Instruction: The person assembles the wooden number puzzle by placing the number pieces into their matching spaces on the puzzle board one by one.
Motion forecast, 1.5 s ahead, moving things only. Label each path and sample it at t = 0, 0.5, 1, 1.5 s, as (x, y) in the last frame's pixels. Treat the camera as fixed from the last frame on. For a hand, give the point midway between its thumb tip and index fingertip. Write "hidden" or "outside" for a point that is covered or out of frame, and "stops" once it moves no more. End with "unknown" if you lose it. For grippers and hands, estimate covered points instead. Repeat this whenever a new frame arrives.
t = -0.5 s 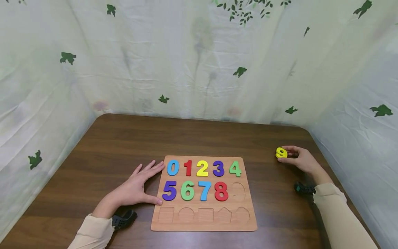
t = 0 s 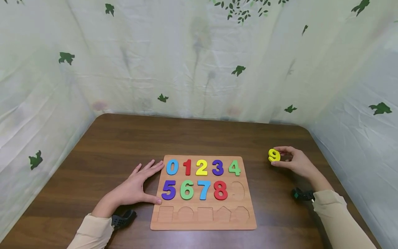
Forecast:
yellow wooden number 9 piece: (274, 156) (264, 163) (253, 176) hidden
right hand: (267, 156) (257, 163) (246, 177) unknown

